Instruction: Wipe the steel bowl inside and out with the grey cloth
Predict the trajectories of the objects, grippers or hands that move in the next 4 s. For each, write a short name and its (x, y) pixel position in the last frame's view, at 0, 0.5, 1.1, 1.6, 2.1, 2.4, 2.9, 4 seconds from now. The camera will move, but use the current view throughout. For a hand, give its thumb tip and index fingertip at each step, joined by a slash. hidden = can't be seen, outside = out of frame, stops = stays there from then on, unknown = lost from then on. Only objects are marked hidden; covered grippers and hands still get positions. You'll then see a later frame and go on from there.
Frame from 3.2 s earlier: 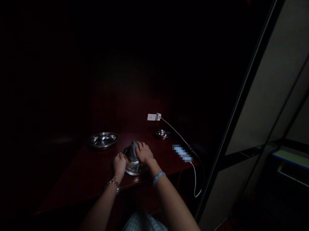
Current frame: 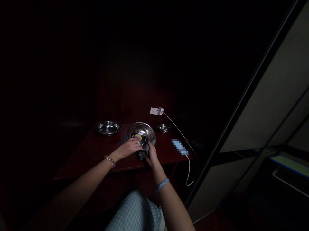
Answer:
grey cloth: (145, 152) (146, 150) (149, 146) (146, 145) (146, 142) (146, 142) (144, 143) (147, 143)
left hand: (138, 148)/(141, 151) (137, 139)/(127, 132) (131, 141)/(132, 138) (132, 141)/(131, 136) (133, 141)/(133, 138) (132, 140)/(134, 140) stops
right hand: (148, 140)/(147, 138) (149, 140)/(149, 138) (153, 139)/(146, 137) (149, 142)/(148, 137) (145, 141)/(148, 137) (145, 141)/(146, 138) (141, 142)/(140, 142) (143, 142)/(142, 142)

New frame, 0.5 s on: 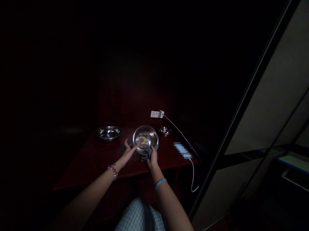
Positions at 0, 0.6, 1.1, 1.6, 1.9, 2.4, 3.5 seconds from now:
steel bowl: (145, 141) (138, 141) stops
grey cloth: (148, 154) (150, 151) (148, 149) (148, 146) (147, 146) (145, 147) (148, 147)
left hand: (138, 143)/(128, 136) (132, 145)/(133, 142) (133, 146)/(132, 141) (134, 146)/(134, 142) (133, 145)/(135, 144) stops
right hand: (151, 144)/(150, 142) (154, 142)/(147, 141) (150, 146)/(149, 141) (146, 146)/(149, 141) (146, 145)/(148, 142) (142, 146)/(142, 146) (145, 146)/(143, 146)

